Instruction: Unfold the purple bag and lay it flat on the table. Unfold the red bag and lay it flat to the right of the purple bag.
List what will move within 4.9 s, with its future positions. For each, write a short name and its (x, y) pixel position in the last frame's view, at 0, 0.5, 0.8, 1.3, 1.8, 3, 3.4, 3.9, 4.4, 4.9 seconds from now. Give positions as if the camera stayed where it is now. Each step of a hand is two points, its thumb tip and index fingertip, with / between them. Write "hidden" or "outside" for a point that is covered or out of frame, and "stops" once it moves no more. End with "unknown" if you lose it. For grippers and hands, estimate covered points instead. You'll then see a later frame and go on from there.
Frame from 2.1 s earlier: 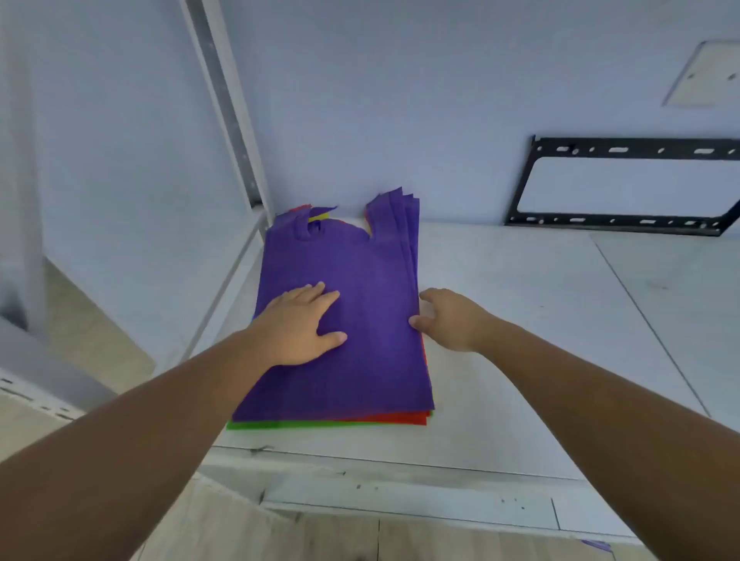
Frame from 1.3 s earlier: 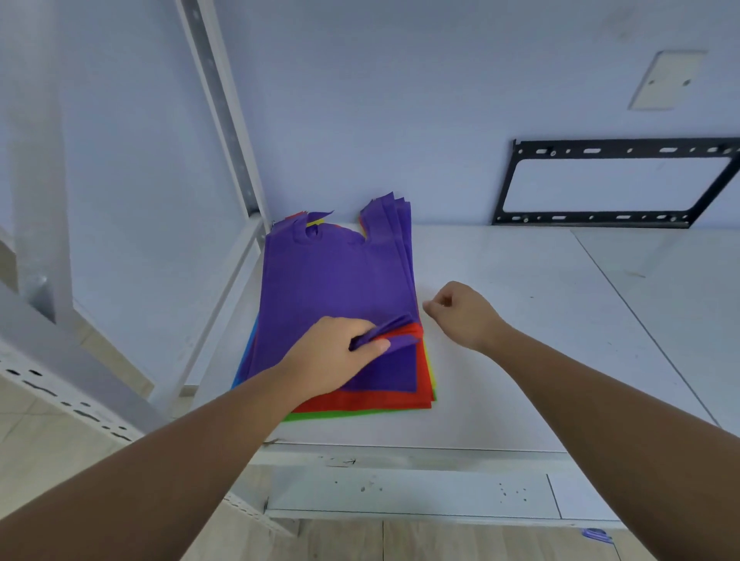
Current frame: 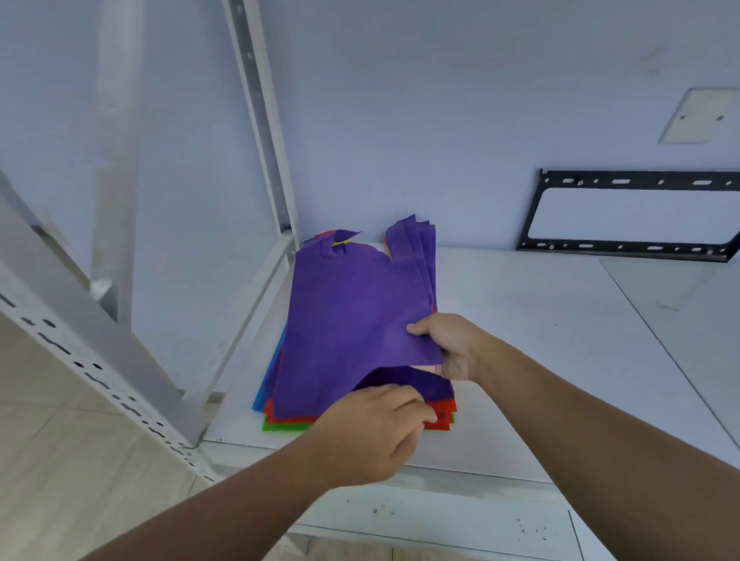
stack of purple bags: (353, 315) (356, 311) (358, 310) (364, 306) (365, 313) (553, 302) (545, 348) (535, 343) stops
stack of red bags: (442, 409) (442, 409) (442, 409) (442, 409) (442, 409) (442, 409) (442, 409) (442, 409) (442, 409) (297, 320)
left hand: (422, 423)/(432, 414) (408, 392)/(401, 369) (387, 423)/(388, 407) (411, 361)/(410, 358) (418, 426)/(430, 415) (485, 305)/(469, 285) (470, 344)/(464, 341) (462, 343)/(458, 328) (396, 427)/(391, 357) (376, 380)/(361, 383)
right hand: (404, 332)/(399, 326) (416, 330)/(414, 330) (422, 328)/(424, 334) (424, 330)/(437, 358) (427, 335)/(421, 333) (619, 327)/(608, 343) (619, 368)/(609, 375) (581, 357)/(596, 333) (458, 368)/(440, 356) (453, 349)/(448, 364)

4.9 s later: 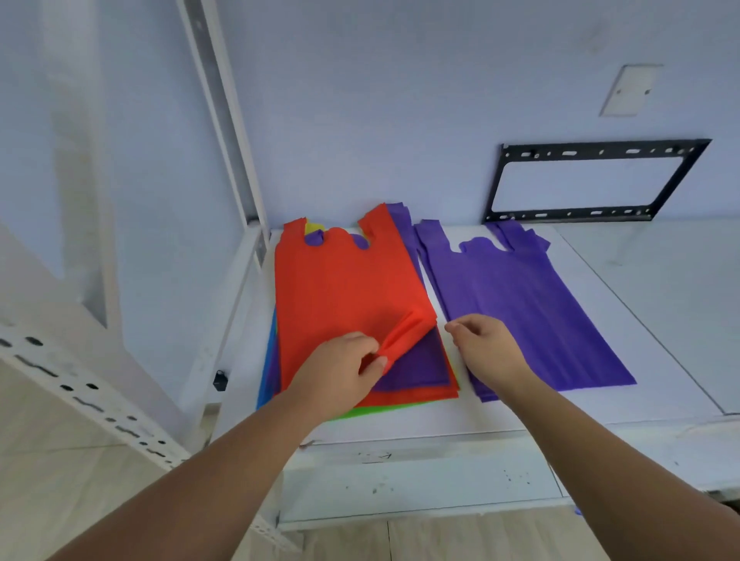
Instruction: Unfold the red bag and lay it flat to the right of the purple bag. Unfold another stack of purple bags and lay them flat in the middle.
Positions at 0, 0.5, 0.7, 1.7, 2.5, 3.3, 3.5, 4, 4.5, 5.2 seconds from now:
stack of red bags: (345, 301) (347, 308) (361, 294) (444, 257) (619, 318) (674, 260) (657, 300) (665, 309) (655, 305) (655, 305)
left hand: (384, 360)/(370, 366) (422, 383)/(436, 379) (345, 352)/(356, 350) (394, 245)/(392, 238) (583, 295)/(582, 301) (649, 270)/(640, 272) (620, 305)/(612, 308) (628, 308)/(618, 305) (579, 338)/(531, 294) (559, 349)/(520, 301)
right hand: (453, 321)/(447, 336) (411, 317)/(403, 320) (430, 316)/(423, 316) (512, 264)/(501, 279) (678, 310)/(683, 328) outside (728, 315)/(725, 329) (737, 313)/(733, 320) (616, 276)/(608, 280) (517, 223)/(511, 214)

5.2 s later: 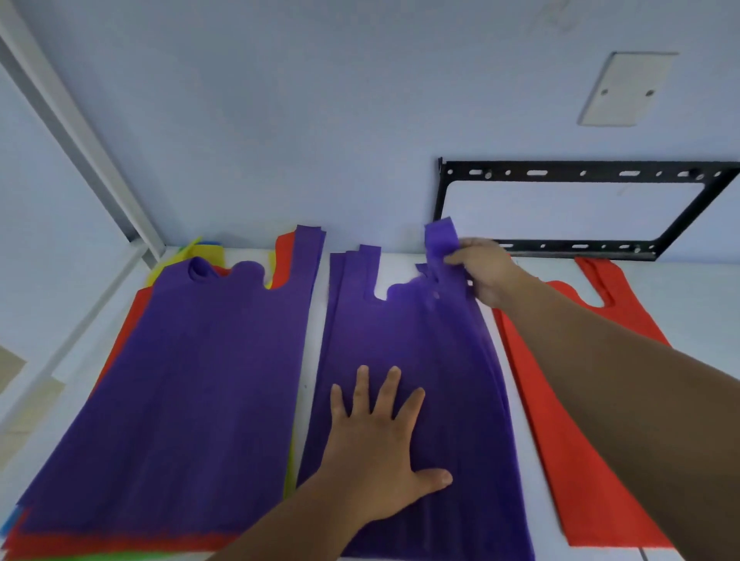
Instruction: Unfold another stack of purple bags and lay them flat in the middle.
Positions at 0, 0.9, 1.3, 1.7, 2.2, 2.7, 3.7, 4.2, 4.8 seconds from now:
stack of purple bags: (197, 393) (197, 393) (197, 393) (217, 366) (205, 360) (193, 378) (324, 312) (418, 410) (403, 414)
left hand: (449, 473)/(422, 383) (398, 497)/(402, 437) (266, 555)/(265, 483) (217, 545)/(225, 463) (185, 463)/(167, 473) outside/(177, 541) (199, 320)/(210, 333) (337, 405)/(328, 437) (279, 423)/(275, 384)
right hand: (448, 268)/(440, 255) (455, 412)/(444, 390) (333, 494)/(333, 468) (287, 495)/(271, 482) (279, 487)/(266, 480) (232, 440)/(230, 436) (417, 340)/(420, 379) (502, 428)/(519, 459) (374, 405)/(380, 390)

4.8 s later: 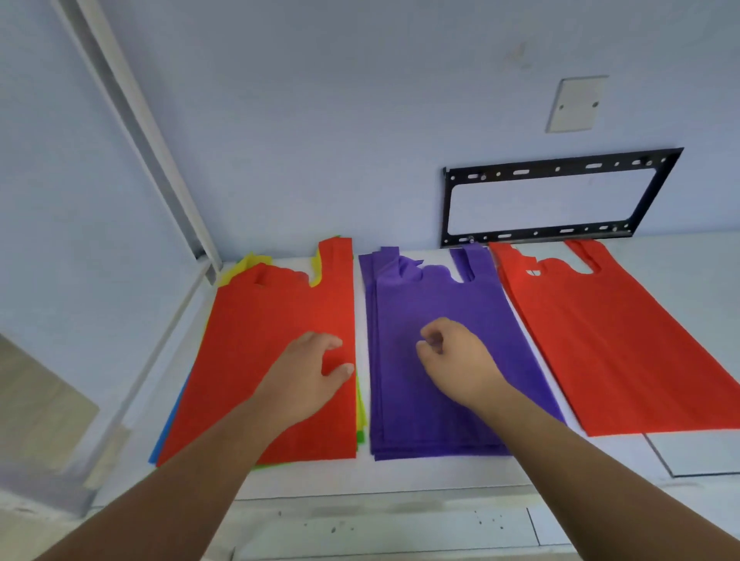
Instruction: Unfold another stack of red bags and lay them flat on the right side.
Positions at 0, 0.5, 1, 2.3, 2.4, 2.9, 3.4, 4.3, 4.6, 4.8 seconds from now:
stack of red bags: (272, 353) (294, 361) (288, 359) (272, 344) (272, 343) (294, 332) (318, 393) (583, 273) (582, 345) (582, 346)
left hand: (350, 363)/(341, 340) (229, 373)/(196, 355) (193, 354)/(188, 374) (305, 402)/(305, 359) (305, 398)/(305, 358) (194, 374)/(241, 372) (232, 388)/(232, 396) (555, 254)/(560, 263) (542, 316)/(540, 333) (542, 321)/(538, 333)
right hand: (422, 341)/(423, 334) (344, 352)/(349, 340) (354, 358)/(345, 340) (346, 362)/(341, 374) (321, 357)/(320, 384) (336, 358)/(331, 358) (354, 387)/(365, 403) (698, 275)/(682, 291) (689, 326)/(688, 349) (694, 330)/(688, 350)

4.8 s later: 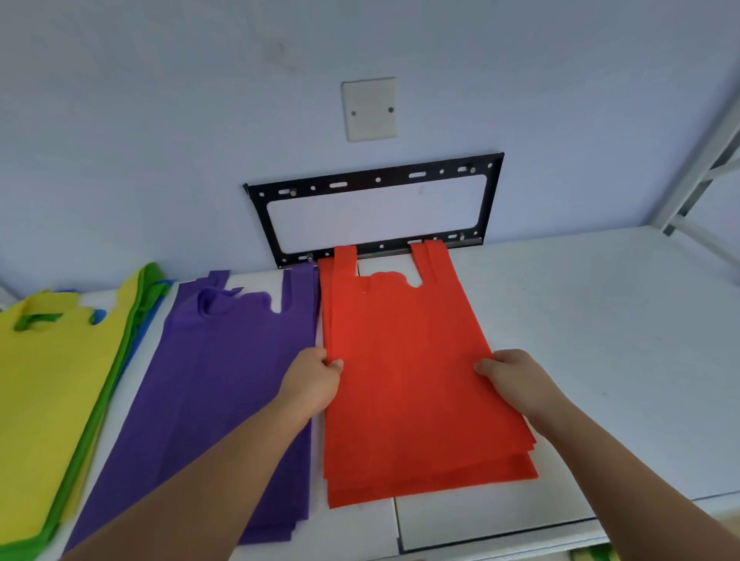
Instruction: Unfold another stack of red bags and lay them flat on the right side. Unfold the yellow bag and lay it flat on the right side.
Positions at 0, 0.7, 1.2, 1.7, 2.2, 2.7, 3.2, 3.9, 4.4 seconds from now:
stack of red bags: (410, 372) (441, 356) stops
yellow bag: (40, 411) (40, 411) (40, 411) (70, 393) (51, 394) (70, 389) (116, 411) (287, 356) (494, 397)
left hand: (337, 359)/(339, 371) (188, 390)/(188, 363) outside outside outside outside outside (67, 425)/(47, 467) (389, 445)/(366, 497)
right hand: (478, 365)/(477, 385) (294, 378)/(317, 354) (70, 479)/(72, 460) (42, 502)/(25, 483) outside (17, 480)/(27, 468) (45, 466)/(67, 479) (268, 448)/(267, 469) (630, 502)/(625, 527)

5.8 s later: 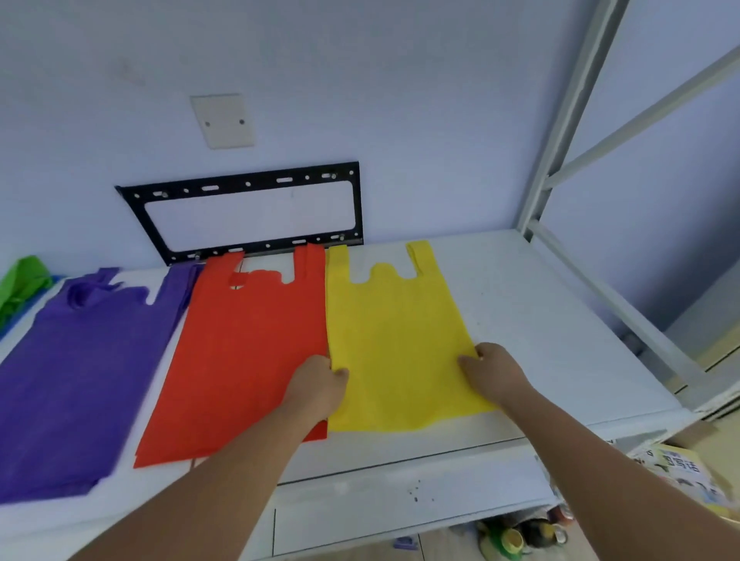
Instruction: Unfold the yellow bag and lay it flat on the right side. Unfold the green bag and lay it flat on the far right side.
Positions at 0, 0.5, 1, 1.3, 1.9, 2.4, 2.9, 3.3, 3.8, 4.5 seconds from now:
yellow bag: (399, 345) (261, 303) stops
stack of green bags: (21, 289) (21, 289) (21, 289) (21, 289) (21, 289) outside outside outside outside (25, 376)
left hand: (344, 367)/(331, 385) (241, 390)/(228, 371) outside outside outside outside outside outside outside outside
right hand: (464, 359)/(473, 373) (351, 337)/(373, 310) (52, 429)/(102, 389) outside outside outside outside outside outside outside

